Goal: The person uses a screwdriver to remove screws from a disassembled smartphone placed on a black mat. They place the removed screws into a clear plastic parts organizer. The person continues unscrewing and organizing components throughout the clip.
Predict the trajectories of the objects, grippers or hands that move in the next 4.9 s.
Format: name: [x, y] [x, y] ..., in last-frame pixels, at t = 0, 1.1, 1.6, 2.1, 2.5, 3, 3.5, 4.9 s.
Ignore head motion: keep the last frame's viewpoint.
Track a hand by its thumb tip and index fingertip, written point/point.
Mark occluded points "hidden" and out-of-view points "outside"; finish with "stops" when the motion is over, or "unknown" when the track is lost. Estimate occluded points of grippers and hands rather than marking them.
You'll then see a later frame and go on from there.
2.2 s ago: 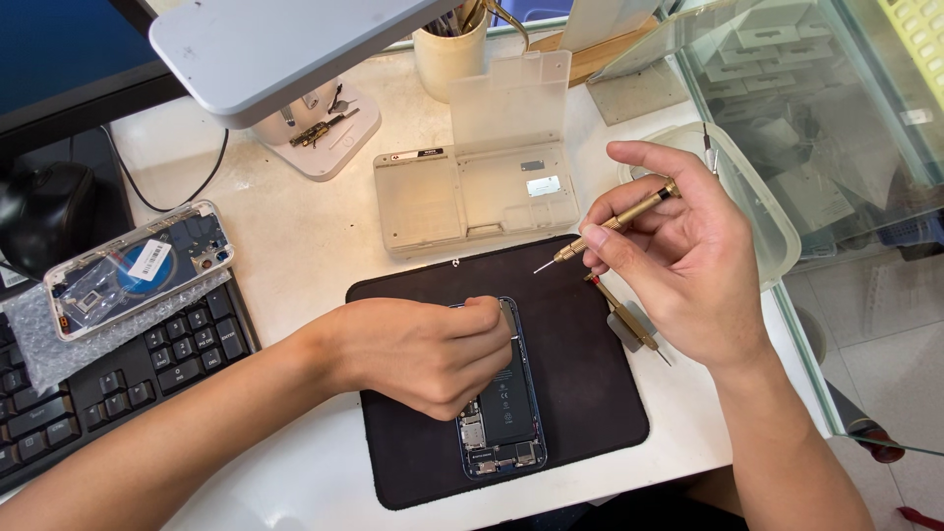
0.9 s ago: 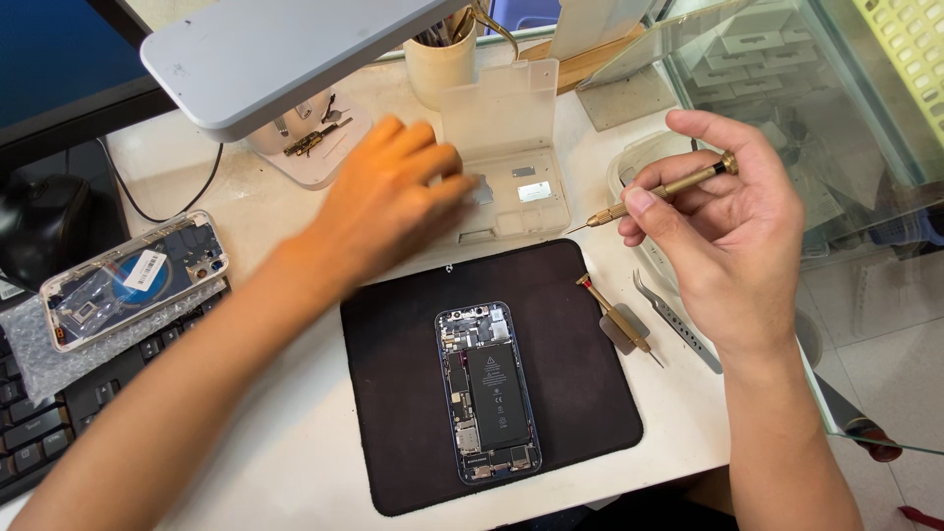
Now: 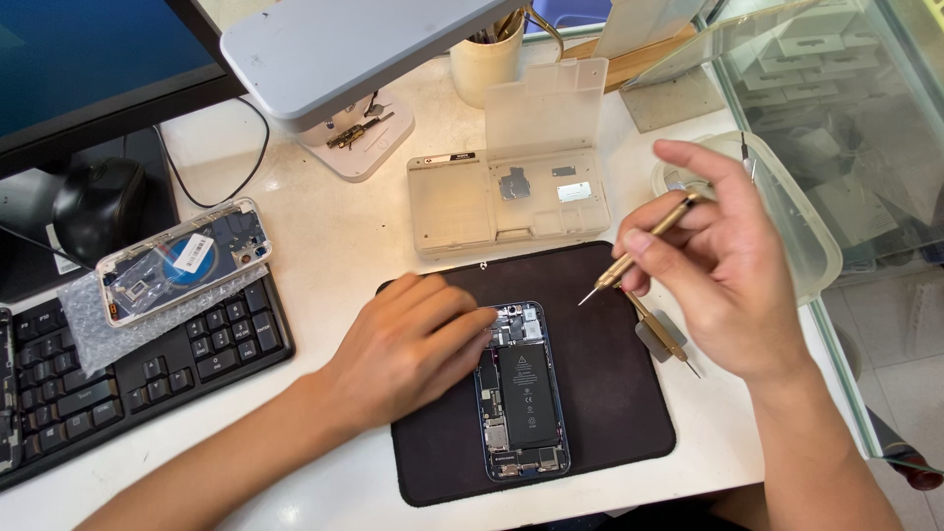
brass screwdriver with dark cap: [640, 248] [578, 279] [530, 328] [575, 368] [551, 370] [508, 397] [505, 389] [482, 414]
left hand: [486, 344]/[486, 316] [475, 404]/[462, 330] [473, 405]/[461, 324] [471, 453]/[467, 300] [512, 441]/[462, 300] [485, 433]/[461, 288] [485, 434]/[461, 287] [474, 430]/[460, 286]
right hand: [639, 237]/[660, 152] [571, 280]/[572, 217] [536, 332]/[526, 308] [546, 365]/[558, 340] [537, 370]/[535, 333] [500, 391]/[495, 367] [493, 390]/[493, 368] [507, 393]/[498, 372]

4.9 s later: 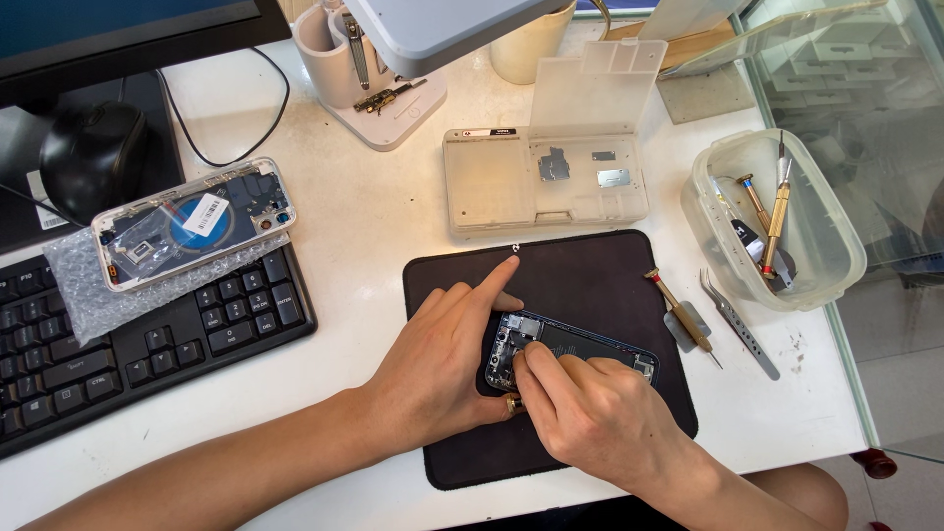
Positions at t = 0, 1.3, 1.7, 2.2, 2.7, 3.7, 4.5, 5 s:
brass screwdriver with dark cap: [519, 395] [539, 386] [530, 398] [524, 400] [544, 379] [544, 365] [531, 386] [543, 386]
left hand: [510, 411]/[507, 263] [522, 416]/[506, 260] [517, 413]/[507, 257] [519, 414]/[506, 260] [523, 415]/[507, 258] [522, 416]/[506, 258] [521, 413]/[505, 259] [521, 379]/[533, 306]

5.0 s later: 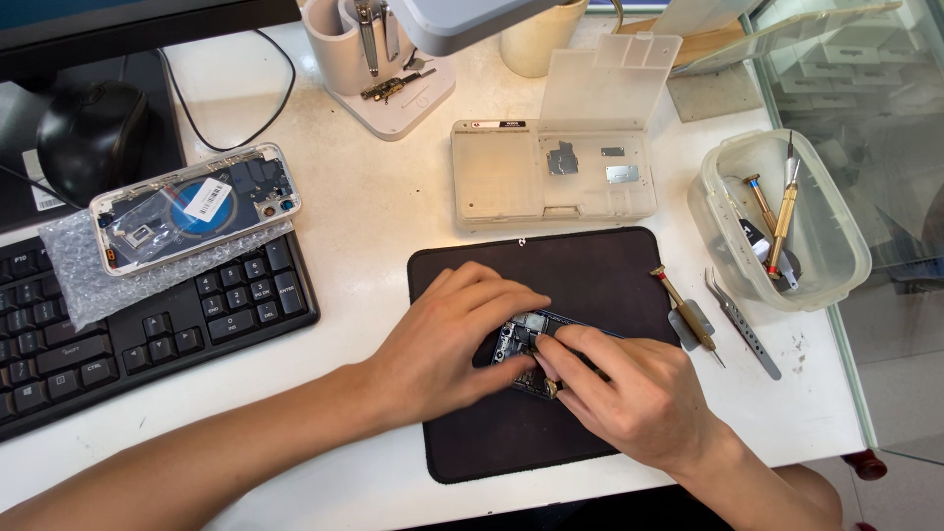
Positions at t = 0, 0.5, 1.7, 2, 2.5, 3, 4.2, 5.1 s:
brass screwdriver with dark cap: [549, 381] [547, 379] [555, 375] [551, 370] [549, 384] [722, 376] [727, 373] [694, 311]
left hand: [526, 373]/[541, 301] [534, 346]/[543, 304] [532, 340]/[539, 303] [532, 341]/[542, 304] [519, 317]/[532, 296] [521, 412]/[548, 295] [569, 445]/[520, 361] [561, 450]/[519, 350]
right hand: [547, 370]/[546, 341] [546, 368]/[545, 349] [543, 362]/[553, 345] [538, 362]/[547, 345] [546, 366]/[549, 348] [666, 349]/[670, 321] [779, 339]/[708, 338] [676, 309]/[688, 290]

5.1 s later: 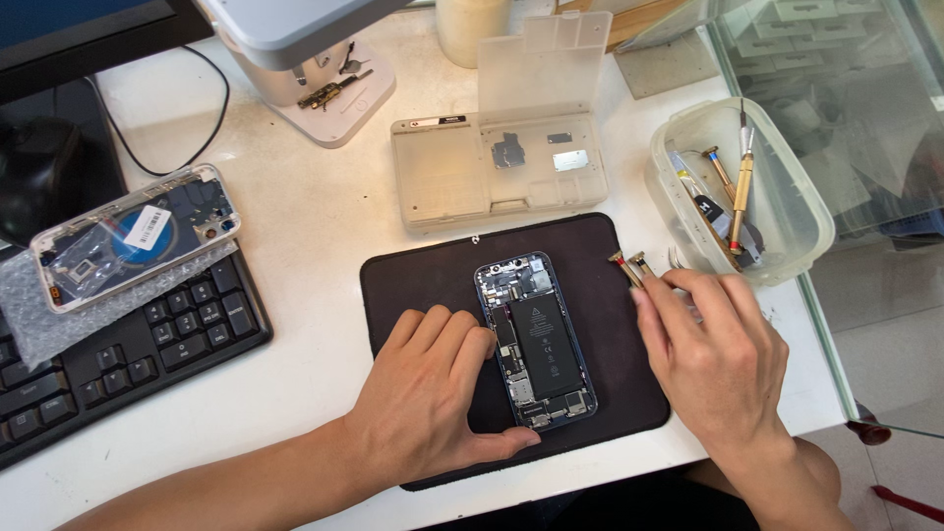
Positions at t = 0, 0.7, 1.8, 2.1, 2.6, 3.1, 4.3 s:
brass screwdriver with red cap: [647, 296] [592, 334] [569, 372] [575, 365] [529, 394] [514, 392] [570, 354]
left hand: [530, 450]/[483, 352] [528, 447]/[486, 344] [526, 453]/[487, 345] [526, 455]/[486, 345] [524, 452]/[482, 348] [522, 453]/[482, 349] [509, 410]/[497, 364]
right hand: [642, 296]/[652, 276] [578, 349]/[601, 293] [556, 383]/[590, 324] [559, 374]/[594, 318] [516, 402]/[531, 371] [570, 418]/[529, 394] [563, 377]/[566, 295]

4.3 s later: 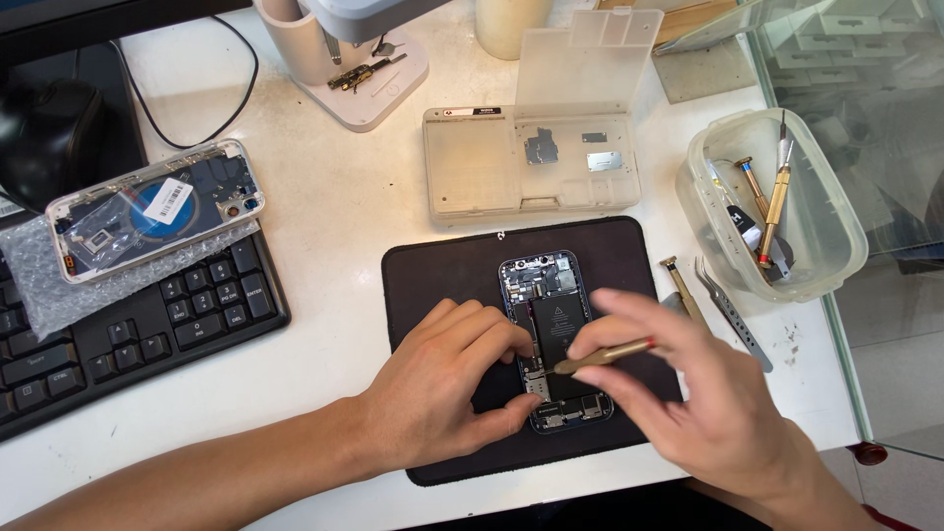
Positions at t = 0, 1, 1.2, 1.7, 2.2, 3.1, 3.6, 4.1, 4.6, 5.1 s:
brass screwdriver with red cap: [602, 357] [571, 367] [571, 369] [535, 381] [526, 390] [591, 354] [628, 334] [604, 340] [607, 352] [596, 346]
left hand: [530, 409]/[520, 362] [527, 363]/[502, 359] [526, 366]/[502, 362] [523, 371]/[500, 365] [503, 376]/[502, 355] [510, 368]/[490, 363] [521, 369]/[512, 354] [521, 380]/[522, 361] stops
right hand: [591, 380]/[603, 296] [556, 385]/[577, 330] [557, 384]/[578, 332] [524, 404]/[543, 379] [537, 440]/[488, 380] [555, 424]/[505, 354] [617, 342]/[651, 255] [599, 351]/[617, 272] [606, 354]/[619, 287] [599, 344]/[601, 284]

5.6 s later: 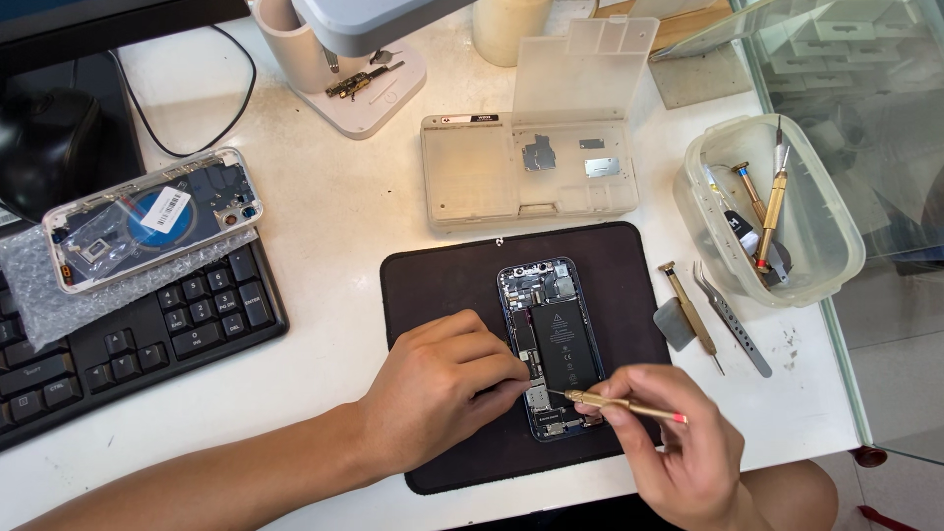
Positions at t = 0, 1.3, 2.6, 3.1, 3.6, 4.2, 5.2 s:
brass screwdriver with red cap: [619, 404] [586, 434] [599, 427] [594, 422] [592, 419] [592, 423] [654, 416]
left hand: [517, 397]/[519, 379] [520, 395]/[521, 379] [522, 395]/[523, 379] [522, 396]/[523, 380] [529, 393]/[527, 380] [532, 392]/[527, 387] [537, 397]/[534, 386]
right hand: [612, 402]/[635, 363] [585, 457]/[589, 441] [606, 440]/[613, 419] [604, 438]/[607, 414] [599, 433]/[609, 414] [593, 428]/[606, 413] [663, 418]/[685, 399]

